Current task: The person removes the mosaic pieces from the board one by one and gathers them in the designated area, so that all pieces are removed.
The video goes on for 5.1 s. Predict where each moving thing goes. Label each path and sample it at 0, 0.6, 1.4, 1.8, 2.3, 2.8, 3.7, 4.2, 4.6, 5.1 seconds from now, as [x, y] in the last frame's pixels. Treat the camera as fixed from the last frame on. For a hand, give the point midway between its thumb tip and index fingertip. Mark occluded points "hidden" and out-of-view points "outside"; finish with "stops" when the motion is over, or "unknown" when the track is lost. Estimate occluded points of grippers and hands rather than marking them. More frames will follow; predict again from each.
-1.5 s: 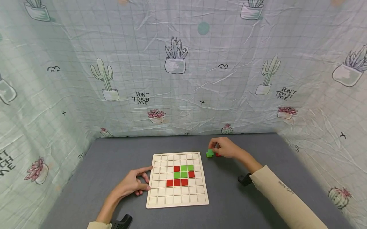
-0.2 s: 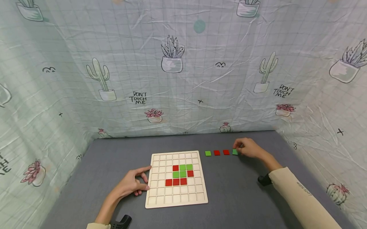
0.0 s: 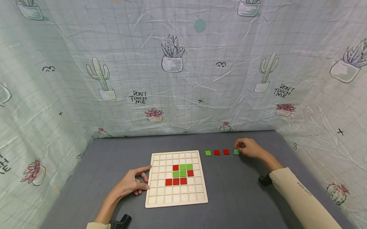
right hand: [236, 150] [235, 152] [234, 152] [234, 152] [234, 152] [232, 151] [202, 153] [186, 159] [178, 165] [170, 173]

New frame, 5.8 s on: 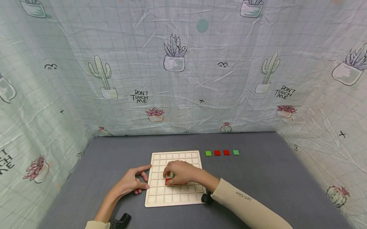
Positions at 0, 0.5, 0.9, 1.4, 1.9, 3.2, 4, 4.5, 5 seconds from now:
red square mosaic tile: [168, 181] [168, 182] [168, 181] [168, 181] [168, 182] [169, 181] [185, 169] [200, 164] [209, 163]
right hand: [164, 182] [164, 184] [164, 184] [165, 184] [165, 184] [166, 178] [183, 167] [198, 162] [207, 161]

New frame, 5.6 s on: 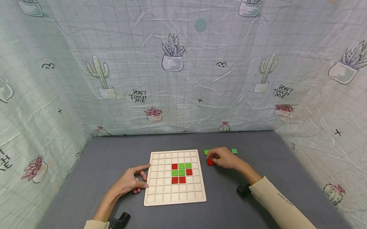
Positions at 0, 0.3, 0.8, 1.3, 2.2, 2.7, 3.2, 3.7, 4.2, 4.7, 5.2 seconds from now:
right hand: [209, 160] [208, 160] [208, 162] [208, 162] [208, 160] [208, 158] [199, 156] [183, 158] [174, 162] [172, 166] [172, 166]

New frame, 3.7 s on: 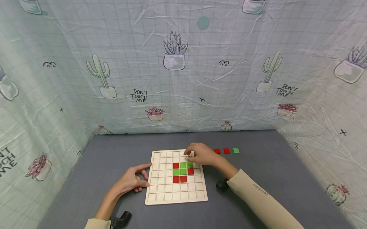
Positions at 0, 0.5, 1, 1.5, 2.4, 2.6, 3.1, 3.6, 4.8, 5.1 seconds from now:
red square mosaic tile: [176, 165] [176, 165] [176, 166] [176, 166] [176, 166] [175, 166] [180, 161] [190, 157] [212, 158] [217, 158]
right hand: [185, 158] [175, 163] [173, 167] [173, 166] [173, 164] [173, 164] [178, 160] [188, 156] [211, 156] [216, 156]

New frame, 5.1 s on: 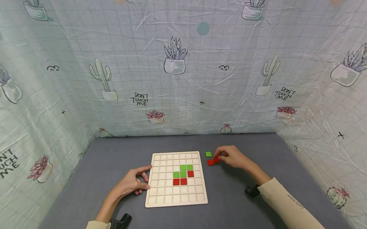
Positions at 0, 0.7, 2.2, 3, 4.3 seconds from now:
right hand: [216, 158] [219, 160] [219, 163] [212, 159] [181, 167]

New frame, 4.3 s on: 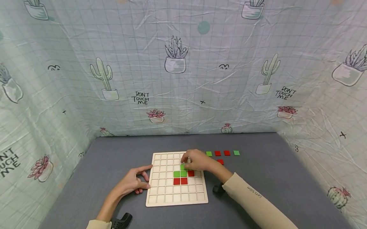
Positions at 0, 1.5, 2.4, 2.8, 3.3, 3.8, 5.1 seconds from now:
green square mosaic tile: [183, 167] [183, 168] [190, 163] [202, 161] [213, 160] [222, 159] [230, 160]
right hand: [181, 166] [181, 167] [188, 161] [200, 159] [212, 158] [222, 157] [230, 160]

